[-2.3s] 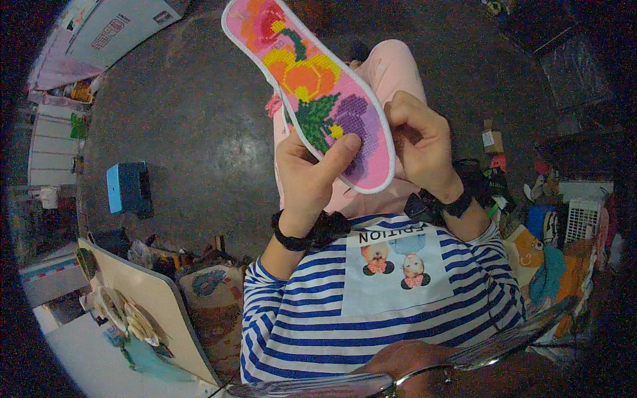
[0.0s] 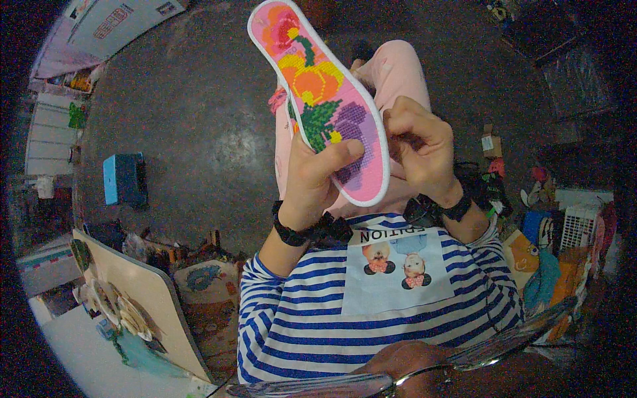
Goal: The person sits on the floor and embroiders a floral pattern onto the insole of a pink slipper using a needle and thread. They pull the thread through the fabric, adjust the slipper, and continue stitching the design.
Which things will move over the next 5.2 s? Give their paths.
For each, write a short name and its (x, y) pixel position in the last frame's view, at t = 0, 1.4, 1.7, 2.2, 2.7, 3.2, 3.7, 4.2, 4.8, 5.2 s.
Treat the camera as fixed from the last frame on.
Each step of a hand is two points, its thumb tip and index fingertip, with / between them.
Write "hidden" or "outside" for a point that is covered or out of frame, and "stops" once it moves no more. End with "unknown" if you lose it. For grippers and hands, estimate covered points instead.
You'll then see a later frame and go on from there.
pink floral embroidered insole: (320, 98) (360, 119) (351, 106) (363, 103) (357, 91) (343, 83) (299, 95) (299, 85) (295, 85) (320, 131)
sewing needle with purple thread: hidden hidden (467, 143) (477, 207) (475, 187) (485, 168) (462, 148) (422, 119) (417, 113) (430, 112)
left hand: (360, 149)/(351, 101) (426, 233)/(406, 159) (434, 209)/(413, 152) (446, 190)/(432, 167) (443, 177)/(425, 150) (445, 162)/(425, 152) (418, 142)/(397, 138) (392, 121)/(375, 106) (388, 118)/(373, 108) (410, 127)/(389, 98)
right hand: (384, 140)/(387, 141) (438, 183)/(435, 183) (469, 175)/(480, 160) (476, 202)/(502, 211) (481, 176)/(504, 180) (478, 173)/(506, 168) (469, 160)/(483, 149) (433, 131)/(440, 119) (428, 122)/(433, 113) (434, 121)/(440, 116)

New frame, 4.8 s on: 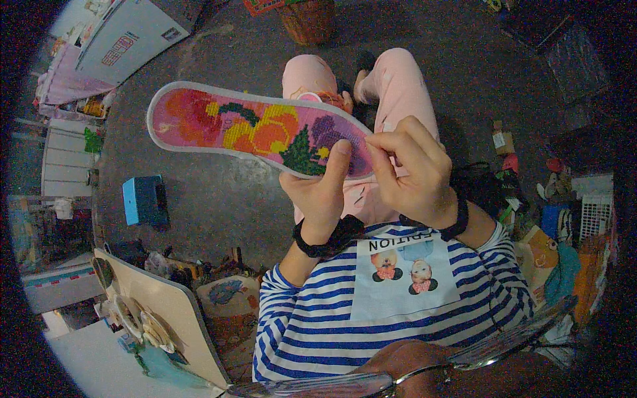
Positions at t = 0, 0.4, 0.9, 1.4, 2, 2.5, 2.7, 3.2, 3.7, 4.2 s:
pink floral embroidered insole: (267, 131) (287, 164) (281, 194) (276, 177) (291, 150) (303, 147) (309, 150) (277, 146) stops
sewing needle with purple thread: (364, 140) (377, 137) hidden hidden (393, 175) (376, 175) hidden hidden hidden hidden
left hand: (344, 146)/(330, 140) (363, 151)/(341, 131) (367, 191)/(340, 162) (378, 210)/(341, 158) (346, 196)/(347, 162) (336, 192)/(338, 154) (337, 187)/(341, 152) (334, 194)/(326, 163) (321, 193)/(314, 156) (319, 194)/(313, 157)
right hand: (378, 145)/(376, 139) (384, 144)/(385, 139) (379, 169)/(382, 155) (410, 165)/(402, 167) (393, 168)/(401, 167) (385, 181)/(381, 176) (387, 181)/(380, 179) (358, 190)/(364, 177) (348, 183)/(344, 178) (355, 181)/(348, 180)

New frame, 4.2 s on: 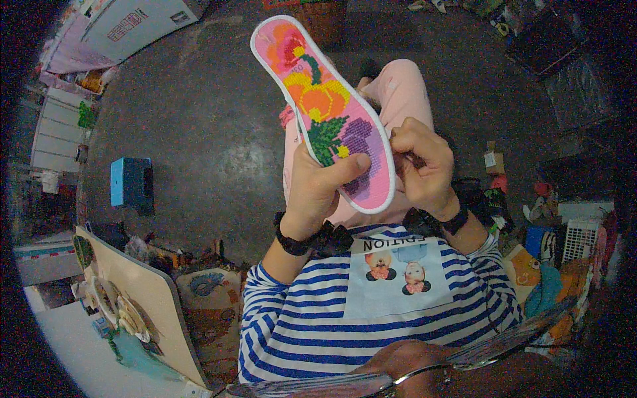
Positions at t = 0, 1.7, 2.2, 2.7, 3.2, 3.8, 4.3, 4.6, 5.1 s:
pink floral embroidered insole: (324, 109) (331, 111) (331, 112) (324, 107) (322, 112) (340, 109) (336, 104) (323, 101) (305, 104)
sewing needle with purple thread: hidden hidden hidden hidden hidden (435, 166) (425, 143) (429, 151) (402, 119)
left hand: (366, 162)/(358, 128) (363, 162)/(359, 127) (359, 161)/(359, 128) (361, 157)/(354, 124) (392, 172)/(369, 133) (419, 166)/(404, 143) (404, 148)/(393, 133) (395, 136)/(384, 123) (382, 126)/(369, 116)
right hand: (394, 158)/(391, 154) (389, 159)/(388, 157) (389, 160)/(385, 158) (386, 156)/(385, 153) (409, 156)/(415, 136) (443, 166)/(456, 169) (435, 139)/(443, 139) (431, 137)/(438, 136) (416, 138)/(415, 121)

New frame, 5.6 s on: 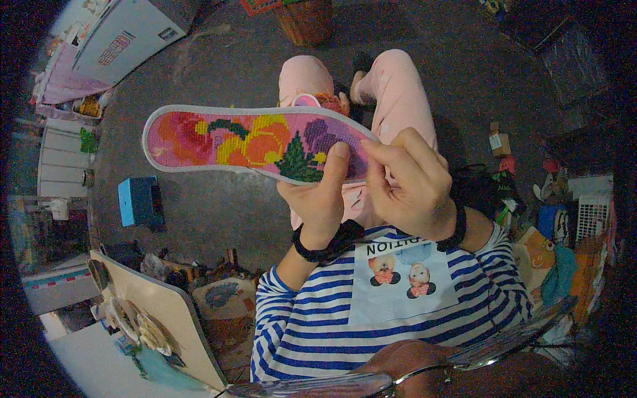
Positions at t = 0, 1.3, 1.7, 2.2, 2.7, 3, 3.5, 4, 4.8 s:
pink floral embroidered insole: (263, 143) (264, 238) (249, 238) (274, 184) (300, 153) (311, 148) (308, 149) (311, 147) (385, 182)
sewing needle with purple thread: (359, 142) (391, 168) (394, 169) (397, 170) (399, 170) (383, 178) (368, 180) (356, 183) hidden
left hand: (341, 149)/(324, 138) (362, 194)/(346, 175) (371, 237)/(332, 204) (377, 217)/(342, 175) (359, 191)/(343, 139) (332, 186)/(339, 151) (323, 184)/(332, 150) (325, 179)/(334, 149) (338, 192)/(391, 205)
right hand: (378, 157)/(369, 144) (393, 177)/(403, 167) (394, 205)/(385, 202) (398, 174)/(402, 181) (401, 158)/(399, 152) (386, 172)/(388, 163) (379, 176)/(378, 171) (369, 178)/(367, 179) (434, 200)/(433, 195)

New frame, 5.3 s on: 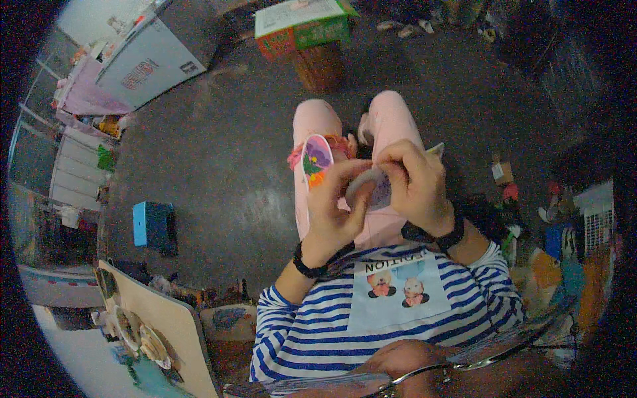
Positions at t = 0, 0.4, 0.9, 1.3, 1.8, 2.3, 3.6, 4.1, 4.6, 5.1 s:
pink floral embroidered insole: (380, 187) (379, 166) (368, 158) (367, 154) (368, 154) (365, 154) (356, 160) (355, 161) (363, 154) (372, 171)
sewing needle with purple thread: hidden hidden (367, 140) (366, 141) (365, 142) (360, 144) (351, 149) (348, 153) (343, 150) (349, 166)
left hand: (371, 187)/(364, 164) (361, 159)/(360, 147) (348, 151)/(345, 148) unknown
right hand: (387, 157)/(386, 156) (381, 145)/(380, 141) (374, 144)/(373, 137) (376, 147)/(372, 142) (379, 147)/(369, 140) (377, 149)/(365, 140) (362, 145)/(362, 143) (361, 151)/(356, 145) (361, 140)/(361, 129) (365, 154)/(365, 139)

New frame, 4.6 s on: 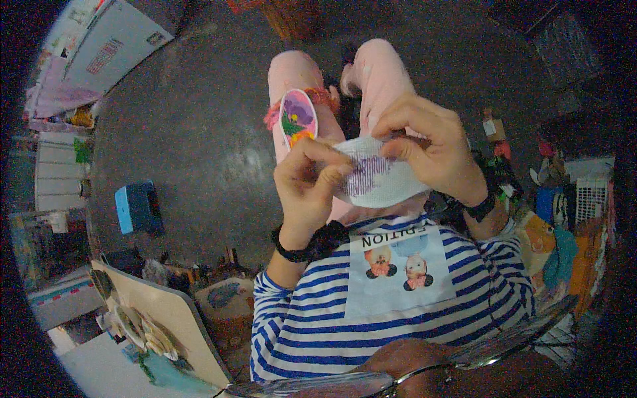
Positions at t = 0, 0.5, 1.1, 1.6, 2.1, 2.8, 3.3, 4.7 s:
pink floral embroidered insole: (386, 171) (413, 221) (423, 215) (439, 152) (565, 333) hidden hidden (507, 166)
sewing needle with purple thread: (355, 162) (376, 213) (377, 202) (341, 187) hidden hidden hidden (399, 177)
left hand: (348, 167)/(342, 166) (364, 215)/(353, 213) (362, 206)/(356, 205) (319, 197)/(310, 191) outside unknown
right hand: (383, 150)/(385, 135) (402, 190)/(406, 169) (407, 182)/(423, 161) (427, 199)/(413, 192) (528, 336)/(526, 295) (546, 371)/(526, 353) (530, 371)/(521, 349) (462, 208)/(453, 139)

